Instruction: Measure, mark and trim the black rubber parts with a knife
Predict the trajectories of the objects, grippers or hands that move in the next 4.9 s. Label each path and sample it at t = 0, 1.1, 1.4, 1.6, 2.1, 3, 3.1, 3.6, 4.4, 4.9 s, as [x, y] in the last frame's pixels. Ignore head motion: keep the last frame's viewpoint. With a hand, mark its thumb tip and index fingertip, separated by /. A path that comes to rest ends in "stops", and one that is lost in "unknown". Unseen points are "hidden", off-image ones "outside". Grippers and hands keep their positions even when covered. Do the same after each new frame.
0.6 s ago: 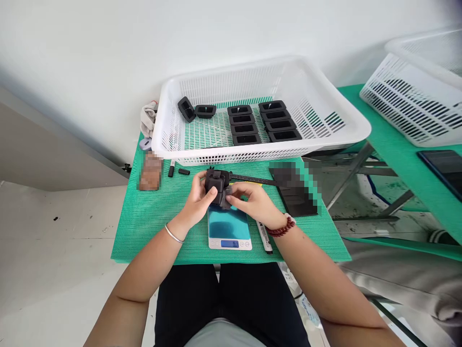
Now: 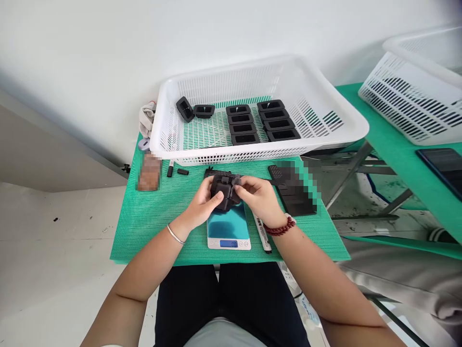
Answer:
black rubber part: [222, 191] [219, 193] [217, 193] [213, 188] [217, 191] [213, 185] [215, 185] [212, 182] [218, 189] [218, 187]
dark gray cloth: [237, 189] [235, 198] [235, 197] [230, 195] [233, 194] [227, 186] [230, 186] [233, 178] [232, 186] [232, 184]
left hand: [222, 193]/[224, 179] [221, 199]/[219, 183] [217, 197]/[216, 182] [213, 190]/[213, 179] [220, 194]/[221, 185] [211, 186]/[212, 177] [217, 187]/[215, 176] [207, 181]/[210, 174] [220, 191]/[219, 180] [219, 190]/[219, 179]
right hand: [235, 186]/[237, 192] [232, 198]/[235, 202] [233, 197]/[236, 201] [229, 195]/[231, 198] [230, 190]/[231, 196] [225, 186]/[227, 191] [228, 183]/[230, 191] [236, 172]/[237, 186] [232, 182]/[239, 195] [232, 181]/[238, 194]

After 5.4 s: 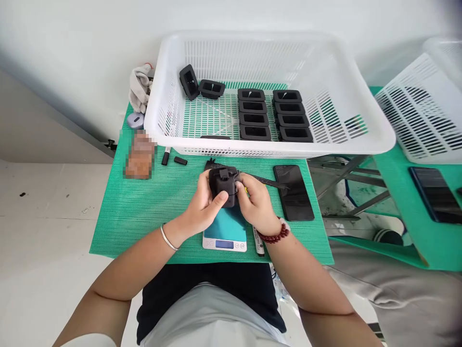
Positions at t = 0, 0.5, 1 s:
black rubber part: [222, 186] [224, 187] [209, 175]
left hand: [227, 193]/[224, 175] [230, 193]/[225, 176] [206, 173]/[207, 166]

